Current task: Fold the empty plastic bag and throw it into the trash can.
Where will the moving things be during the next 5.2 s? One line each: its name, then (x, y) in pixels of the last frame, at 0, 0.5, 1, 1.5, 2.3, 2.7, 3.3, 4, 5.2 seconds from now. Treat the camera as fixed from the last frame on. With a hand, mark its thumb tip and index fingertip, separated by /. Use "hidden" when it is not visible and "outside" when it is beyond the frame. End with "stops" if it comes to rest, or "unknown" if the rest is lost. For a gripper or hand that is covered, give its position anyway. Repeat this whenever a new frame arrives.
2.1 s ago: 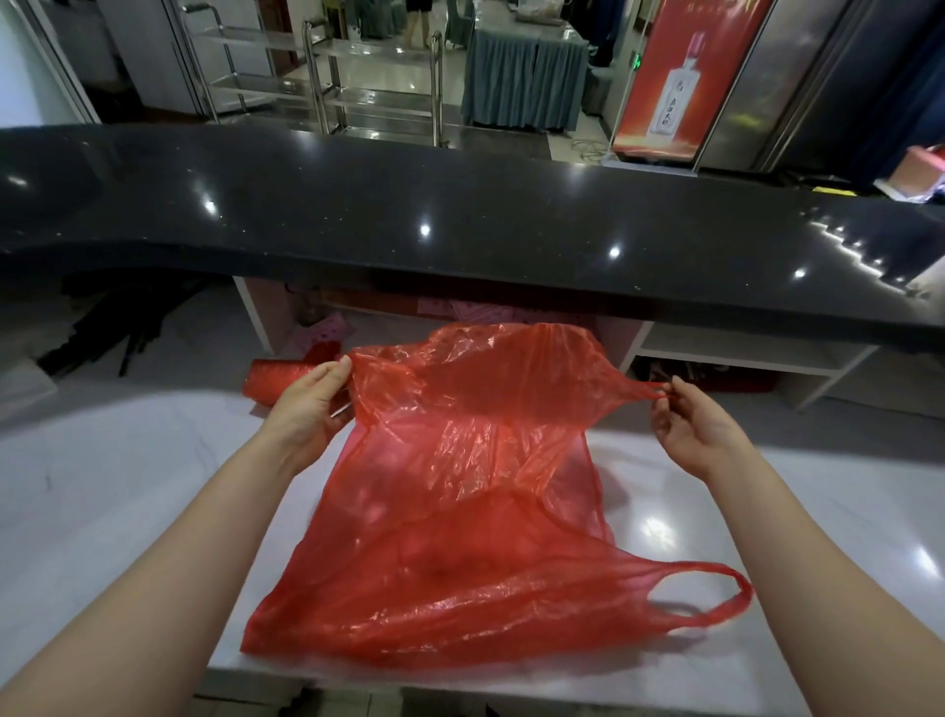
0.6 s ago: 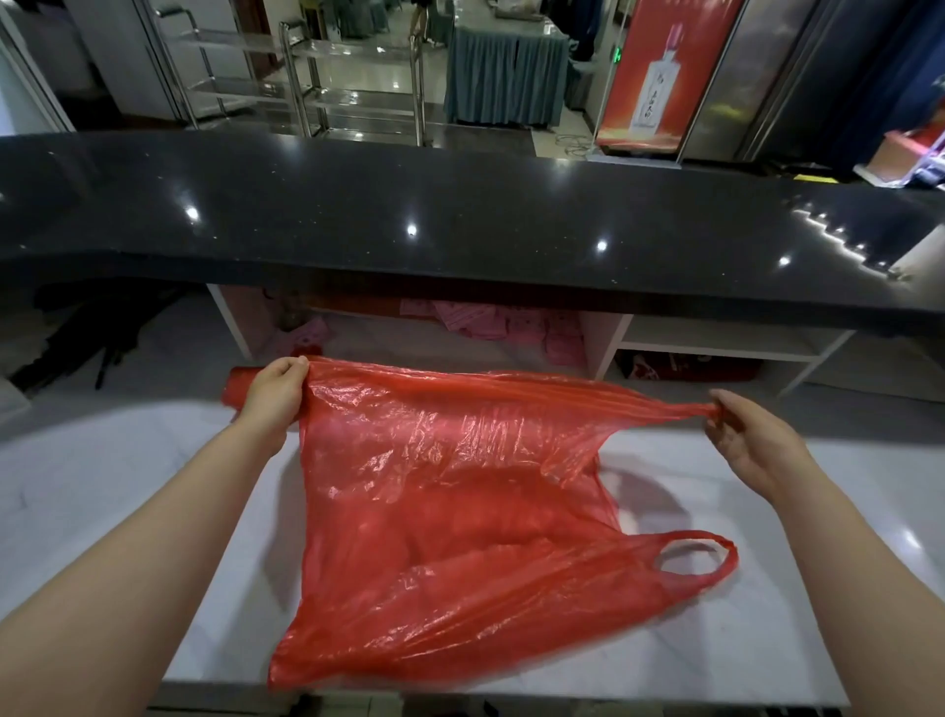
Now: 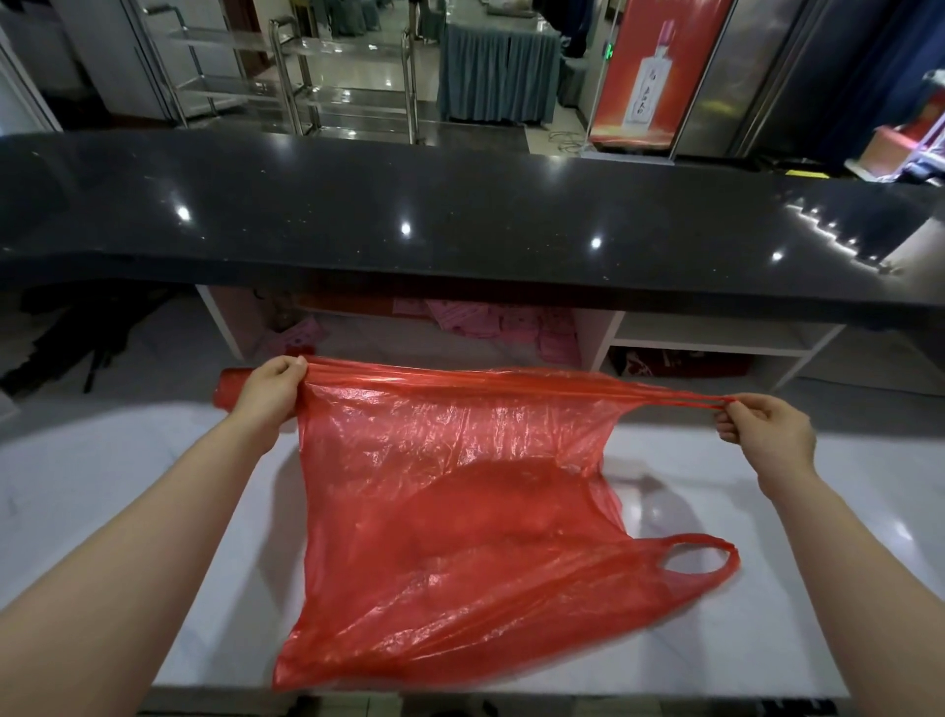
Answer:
red plastic bag with handles: (458, 510) (477, 520) (480, 526) (466, 536) (457, 536) (446, 526) (459, 530) (470, 512) (470, 499)
left hand: (302, 356)/(314, 371) (324, 378)/(329, 366) (297, 487)/(304, 477) (315, 601)/(304, 640) (288, 625)/(281, 663) (267, 623)/(272, 650) (266, 593)/(268, 595) (362, 538)/(347, 498) (386, 496)/(370, 456)
right hand: (734, 407)/(727, 403) (684, 385)/(687, 354) (444, 387)/(433, 372) (347, 386)/(356, 372) (341, 370)/(347, 366) (332, 358)/(341, 360) (456, 397)/(446, 383) (635, 595)/(639, 578) (700, 504)/(692, 492)

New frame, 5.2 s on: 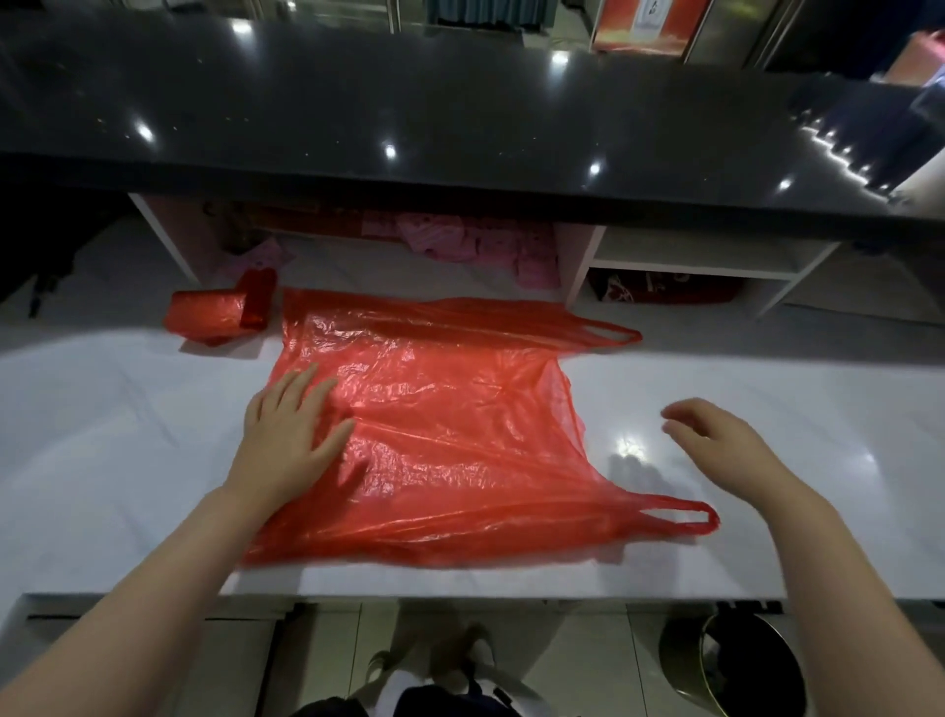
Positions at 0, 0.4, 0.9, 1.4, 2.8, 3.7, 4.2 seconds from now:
red plastic bag with handles: (436, 421) (435, 431) (437, 433) (430, 437) (445, 464) (457, 430) (457, 416)
left hand: (347, 418)/(333, 380) (461, 307)/(452, 289) (470, 286)/(464, 280) (469, 289)/(466, 276) (355, 318)/(345, 332) (351, 289)/(353, 274) (372, 469)/(380, 438)
right hand: (666, 425)/(660, 414) (508, 450)/(501, 448) (484, 547)/(482, 530) (522, 411)/(505, 387) (572, 332)/(574, 339) (633, 301)/(632, 289) (489, 517)/(476, 455)

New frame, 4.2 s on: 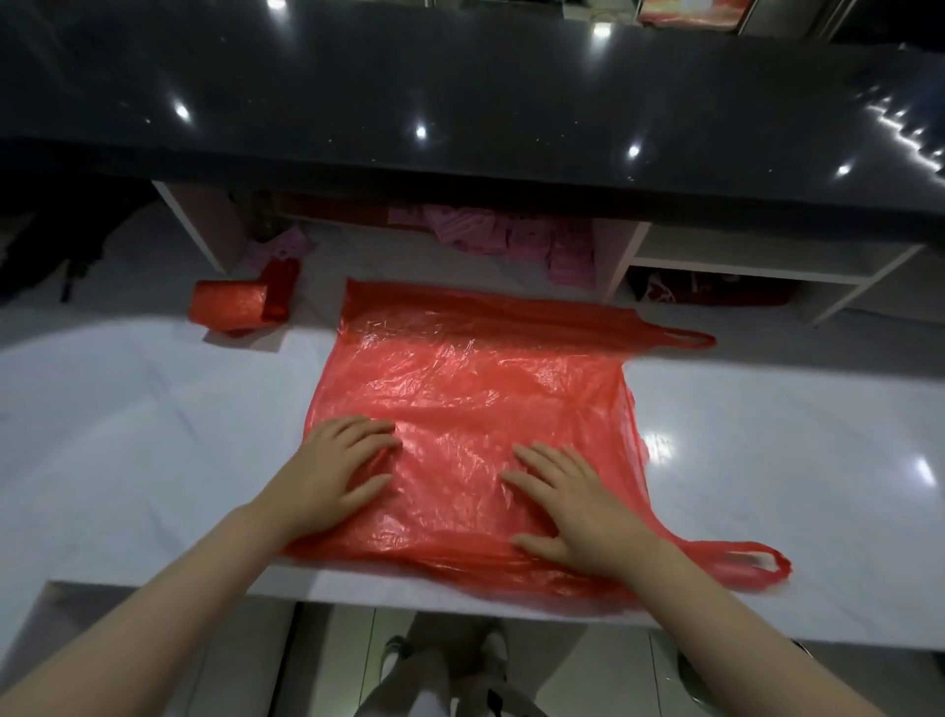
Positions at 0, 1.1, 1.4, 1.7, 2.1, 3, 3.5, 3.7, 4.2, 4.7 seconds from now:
red plastic bag with handles: (480, 421) (494, 433) (497, 429) (478, 416) (468, 416) (467, 426) (466, 441) (460, 430) (439, 413) (435, 414)
left hand: (389, 476)/(399, 441) (393, 550)/(431, 509) (365, 546)/(397, 488) (305, 531)/(350, 482) (293, 520)/(342, 474) (278, 533)/(316, 489) (297, 444)/(300, 456) (300, 444)/(294, 429) (382, 472)/(394, 443) (378, 484)/(369, 427)
right hand: (510, 534)/(498, 466) (520, 553)/(528, 542) (575, 576)/(585, 558) (636, 550)/(642, 549) (682, 537)/(686, 539) (618, 533)/(606, 540) (546, 451)/(551, 418) (491, 486)/(488, 456) (470, 474)/(451, 428) (449, 478)/(461, 416)

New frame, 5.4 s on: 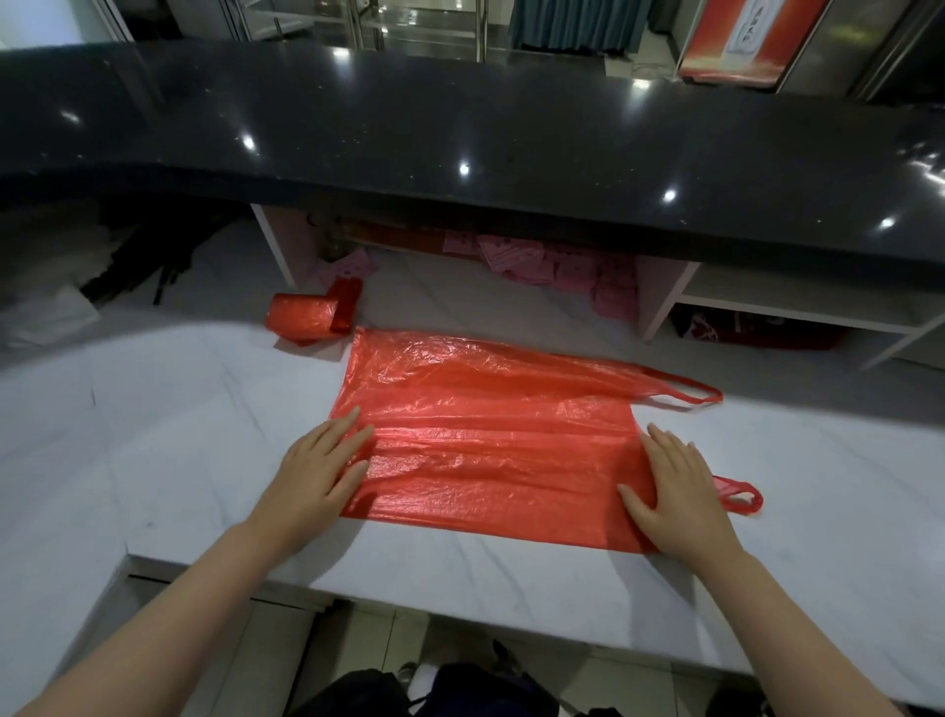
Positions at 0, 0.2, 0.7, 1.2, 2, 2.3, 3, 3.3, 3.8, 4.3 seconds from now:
red plastic bag with handles: (499, 439) (497, 438) (499, 444) (504, 432) (508, 440) (509, 450) (503, 454) (517, 459) (519, 460) (506, 465)
left hand: (365, 459)/(373, 423) (379, 416)/(391, 389) (402, 368)/(417, 326) (412, 341)/(425, 322) (412, 429)/(414, 411) (442, 399)/(431, 389) (446, 417)/(438, 377) (408, 415)/(398, 373) (400, 432)/(412, 405) (407, 517)/(420, 454)
right hand: (621, 483)/(640, 434) (616, 436)/(626, 392) (581, 406)/(584, 345) (594, 386)/(580, 333) (583, 453)/(593, 423) (561, 389)/(567, 393) (526, 440)/(545, 396) (634, 444)/(657, 411) (632, 446)/(655, 405) (567, 552)/(565, 474)

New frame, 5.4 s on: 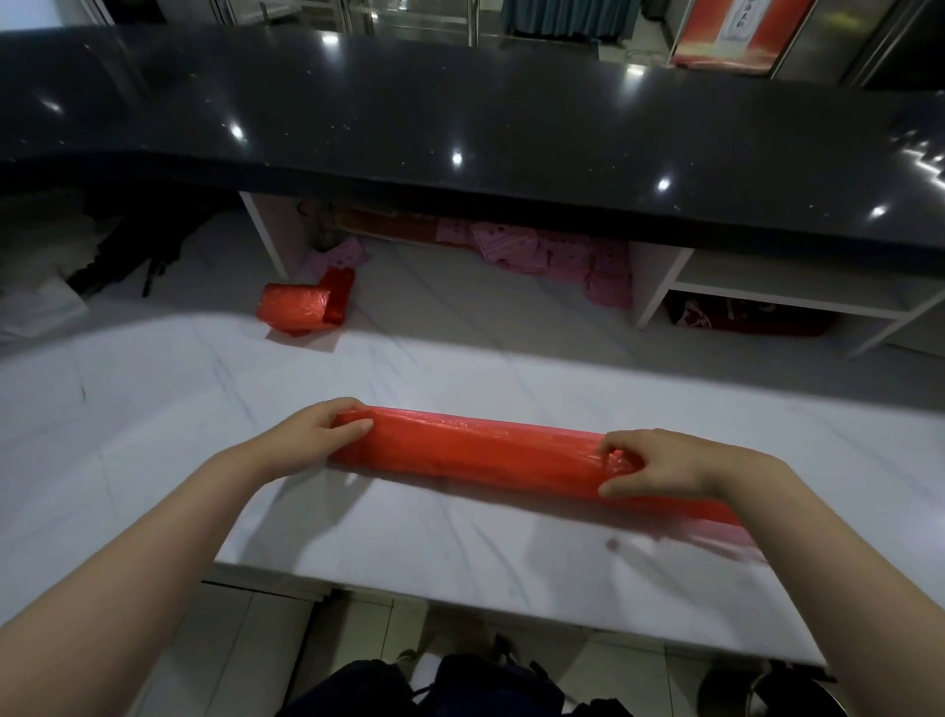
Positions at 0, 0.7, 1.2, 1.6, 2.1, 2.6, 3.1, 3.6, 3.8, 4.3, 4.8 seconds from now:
red plastic bag with handles: (502, 455) (504, 450) (506, 451) (518, 452) (512, 454) (519, 455) (468, 425) (409, 419) (416, 420) (413, 433) (402, 427)
left hand: (371, 421)/(372, 431) (359, 417)/(356, 403) (425, 445)/(422, 409) (417, 441)/(423, 401) (410, 440)/(422, 405) (402, 442)/(409, 434) (355, 492)/(381, 469) (375, 515)/(395, 488) (371, 516)/(393, 484) (369, 591)/(380, 556) (384, 601)/(389, 545)
right hand: (601, 487)/(600, 468) (585, 424)/(609, 423) (588, 435)/(590, 419) (425, 445)/(428, 408) (606, 463)/(629, 431) (686, 473)/(706, 440) (611, 459)/(620, 416) (477, 517)/(468, 469) (434, 573)/(423, 524) (433, 594)/(431, 560) (437, 550)/(435, 544)

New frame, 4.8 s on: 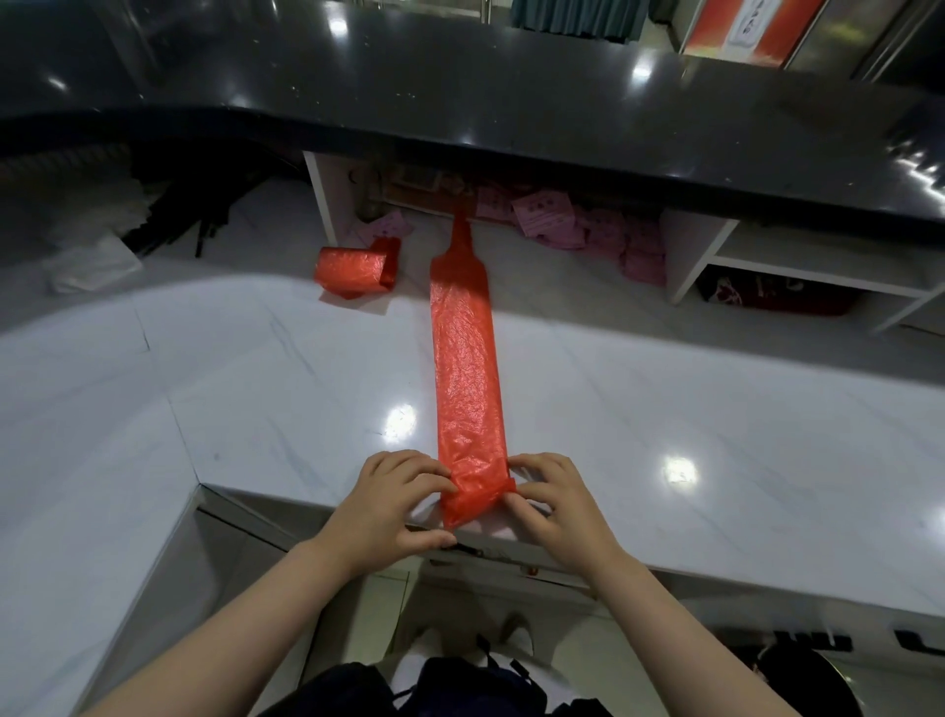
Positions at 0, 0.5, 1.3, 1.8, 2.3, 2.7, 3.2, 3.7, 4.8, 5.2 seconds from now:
red plastic bag with handles: (468, 377) (465, 367) (449, 372) (476, 372) (484, 377) (488, 390) (485, 376) (493, 370) (482, 380) (486, 375)
left hand: (457, 534)/(454, 487) (444, 472)/(441, 486) (438, 503)/(463, 479) (463, 501)/(470, 481) (463, 521)/(465, 484) (451, 535)/(454, 496) (455, 462)/(447, 457) (460, 441)/(442, 432) (451, 489)/(434, 470) (450, 443)/(436, 444)
right hand: (508, 487)/(496, 489) (501, 466)/(502, 479) (497, 452)/(510, 482) (508, 482)/(511, 473) (493, 536)/(515, 478) (496, 544)/(515, 498) (507, 466)/(515, 483) (509, 454)/(524, 493) (504, 491)/(509, 482) (506, 444)/(530, 489)

